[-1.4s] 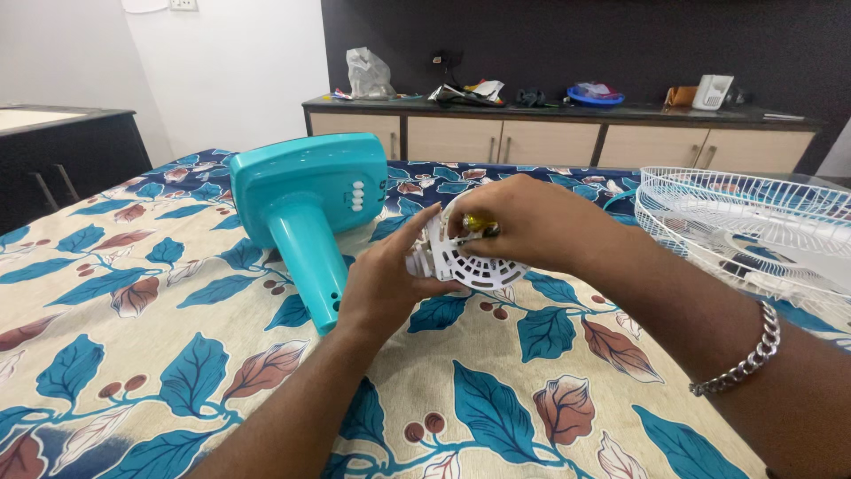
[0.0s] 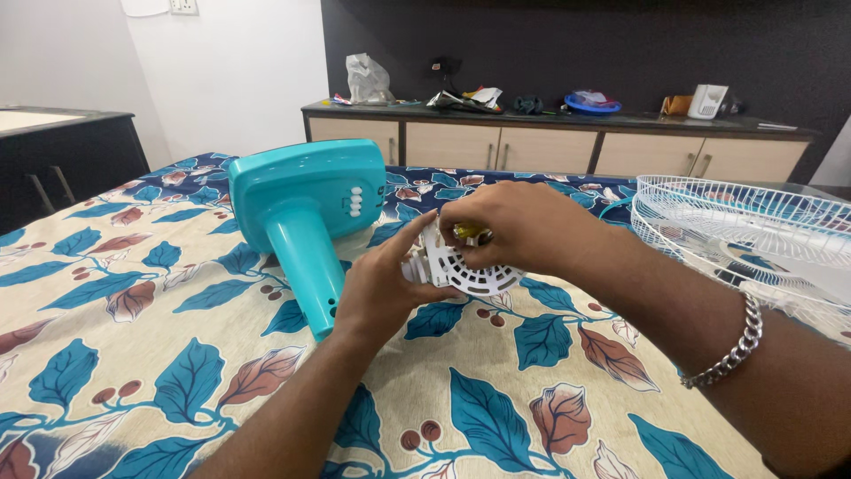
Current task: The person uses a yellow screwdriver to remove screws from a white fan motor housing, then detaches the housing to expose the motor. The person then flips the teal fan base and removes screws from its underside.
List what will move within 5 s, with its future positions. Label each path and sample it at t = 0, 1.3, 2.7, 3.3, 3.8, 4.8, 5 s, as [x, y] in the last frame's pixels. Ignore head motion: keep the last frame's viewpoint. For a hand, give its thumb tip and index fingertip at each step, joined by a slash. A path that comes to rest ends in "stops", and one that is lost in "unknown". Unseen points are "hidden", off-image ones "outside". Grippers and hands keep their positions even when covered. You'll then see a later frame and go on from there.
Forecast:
yellow screwdriver: [469, 234] [477, 229] [613, 181] [715, 304] [707, 319] [521, 274] [539, 268]
white fan motor housing: [472, 263] [478, 264] [478, 244] [470, 242] [473, 244] [457, 233] [453, 236]
left hand: [457, 300]/[431, 211] [459, 301]/[435, 211] [460, 297]/[426, 209] [452, 295]/[420, 205] [454, 296]/[422, 206] [460, 284]/[421, 217] [459, 282]/[416, 215]
right hand: [464, 264]/[453, 242] [469, 267]/[454, 241] [555, 205]/[570, 188] [688, 336]/[695, 316] [670, 343]/[677, 326] [479, 275]/[497, 225] [497, 272]/[506, 238]

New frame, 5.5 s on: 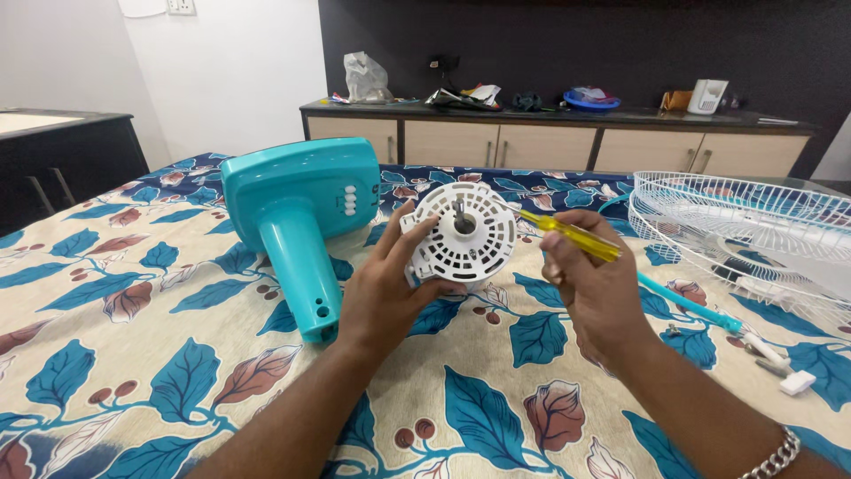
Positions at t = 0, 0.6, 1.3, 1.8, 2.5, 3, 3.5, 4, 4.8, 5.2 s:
yellow screwdriver: [569, 234] [561, 252] [548, 253] [546, 256] [526, 219] [516, 245] [500, 232] [510, 228] [495, 207] [496, 216]
right hand: [562, 245]/[562, 234] [553, 253]/[568, 232] [537, 260]/[552, 239] [530, 262]/[545, 240] [502, 244]/[520, 197] [515, 251]/[501, 213] [508, 232]/[507, 198] [511, 232]/[513, 198] [493, 219]/[479, 173] [495, 205]/[494, 178]

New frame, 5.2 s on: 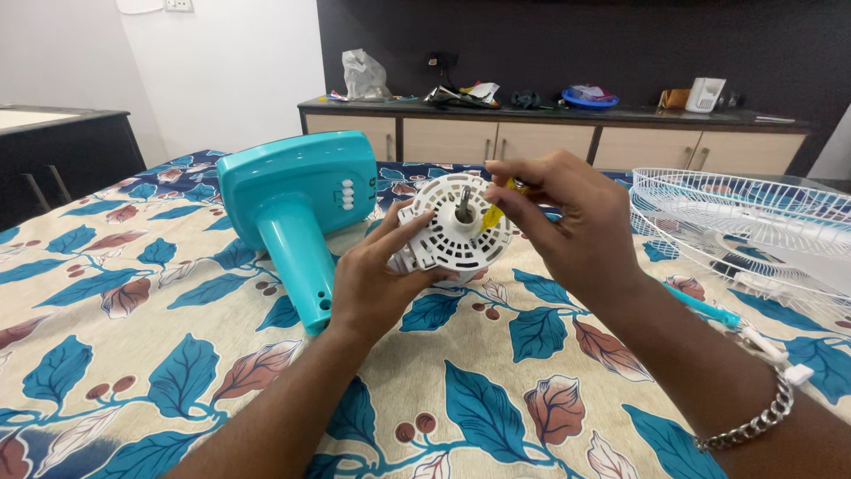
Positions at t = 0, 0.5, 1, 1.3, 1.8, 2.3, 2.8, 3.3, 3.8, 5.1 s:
yellow screwdriver: [496, 210] [501, 223] [501, 224] [498, 220] [500, 178] [502, 174] [486, 168] [475, 173] [469, 150] [498, 170]
white fan motor housing: [459, 226] [468, 236] [460, 225] [462, 228] [478, 250] [476, 253] [466, 252] [466, 252] [466, 252] [472, 245]
left hand: [449, 279]/[430, 213] [456, 288]/[446, 224] [455, 280]/[437, 215] [453, 282]/[439, 219] [465, 283]/[455, 219] [472, 282]/[457, 216] [462, 124]/[486, 71] [470, 118]/[504, 92] [486, 166]/[479, 95] [501, 153]/[536, 105]
right hand: [495, 199]/[494, 172] [522, 206]/[488, 196] [555, 168]/[536, 187] [528, 130]/[515, 153] [506, 99]/[481, 130] [518, 108]/[487, 135] [498, 117]/[467, 137] [490, 109]/[454, 157] [498, 145]/[443, 150] [470, 260]/[498, 205]

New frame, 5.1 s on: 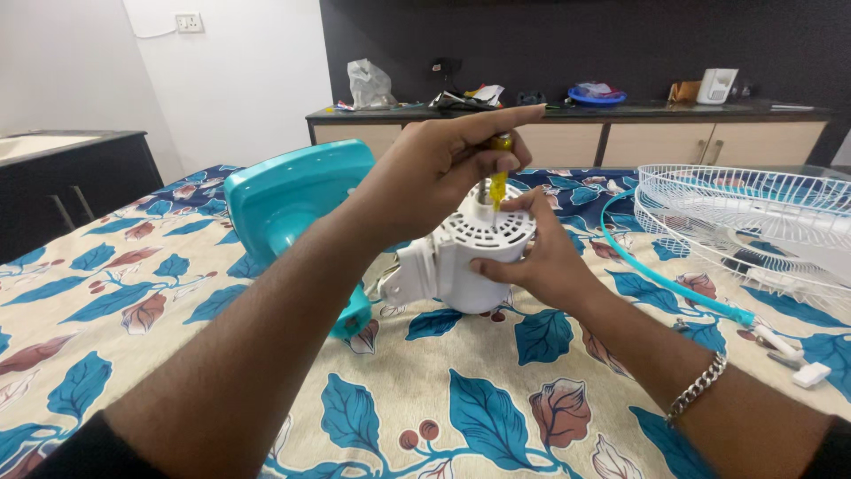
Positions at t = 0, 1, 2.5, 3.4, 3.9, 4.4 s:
yellow screwdriver: [499, 178] [492, 193] [495, 200] [489, 188] stops
left hand: [501, 162]/[533, 113] [494, 174]/[512, 144] [516, 185]/[532, 147] [488, 169]/[515, 131] [502, 175]/[525, 142] [517, 192]/[523, 146]
right hand: [476, 267]/[503, 210] [473, 285]/[500, 224] [464, 297]/[496, 230] [469, 281]/[502, 220] stops

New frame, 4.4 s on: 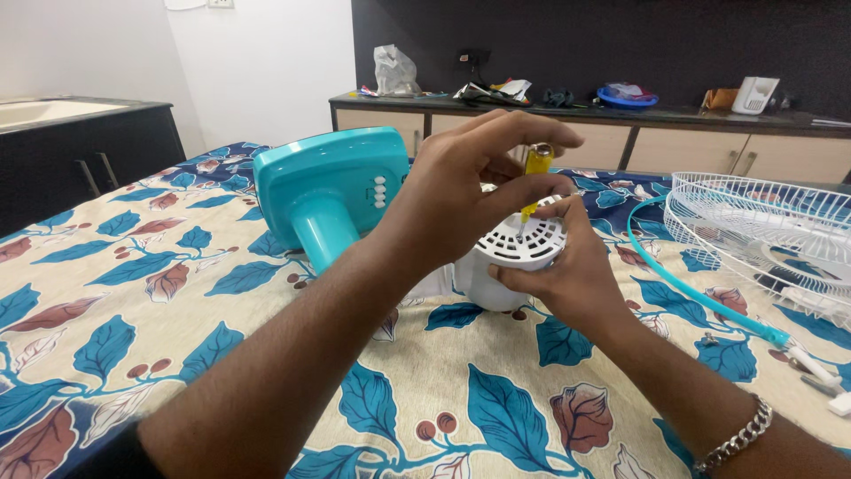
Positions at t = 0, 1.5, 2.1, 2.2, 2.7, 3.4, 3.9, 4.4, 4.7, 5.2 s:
yellow screwdriver: [535, 178] [513, 173] [533, 191] [535, 191] [530, 187] [563, 172] [534, 184] [486, 183] [464, 182] [485, 209]
white fan motor housing: [509, 253] [513, 251] [496, 259] [494, 259] [501, 260] [515, 269] [506, 257] [490, 244] [499, 241] [502, 248]
left hand: [560, 184]/[571, 136] [559, 162]/[516, 143] [551, 169]/[602, 110] [555, 172]/[603, 134] [576, 184]/[555, 167] [558, 187]/[573, 182] [563, 207]/[541, 167] [423, 63]/[432, 114] [478, 303]/[463, 174] [481, 317]/[490, 188]
right hand: [495, 276]/[535, 214] [493, 275]/[534, 215] [480, 295]/[523, 224] [481, 295]/[521, 224] [484, 294]/[525, 228] [483, 291]/[518, 211] [486, 283]/[533, 212] [475, 289]/[514, 216] [486, 296]/[547, 186] [480, 318]/[532, 206]

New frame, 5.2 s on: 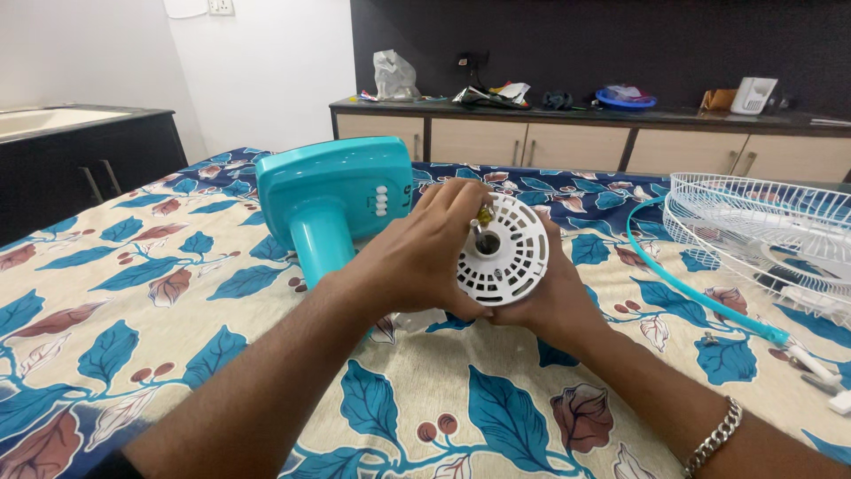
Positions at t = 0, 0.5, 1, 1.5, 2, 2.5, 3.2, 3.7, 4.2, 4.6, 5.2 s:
yellow screwdriver: [483, 216] [480, 221] [464, 207] [449, 195] [455, 185] [490, 226] [531, 235] [603, 186] [533, 237] [533, 211] [558, 201]
white fan motor housing: [500, 253] [496, 257] [490, 254] [485, 256] [488, 256] [511, 250] [504, 279] [520, 265] [523, 268] [509, 279] [512, 277]
left hand: [481, 321]/[487, 194] [476, 321]/[483, 200] [479, 323]/[468, 195] [486, 282]/[454, 196] [479, 294]/[450, 178] [490, 307]/[495, 212] [548, 226]/[536, 214] [521, 299]/[511, 235] [529, 307]/[504, 265] [510, 265]/[510, 238] [517, 232]/[526, 217]
right hand: [480, 323]/[530, 211] [481, 323]/[517, 215] [479, 322]/[514, 213] [479, 318]/[522, 212] [481, 312]/[535, 213] [519, 301]/[548, 216] [539, 237]/[563, 173] [614, 166]/[608, 144] [553, 167]/[548, 178] [529, 182]/[525, 187] [572, 160]/[560, 182]

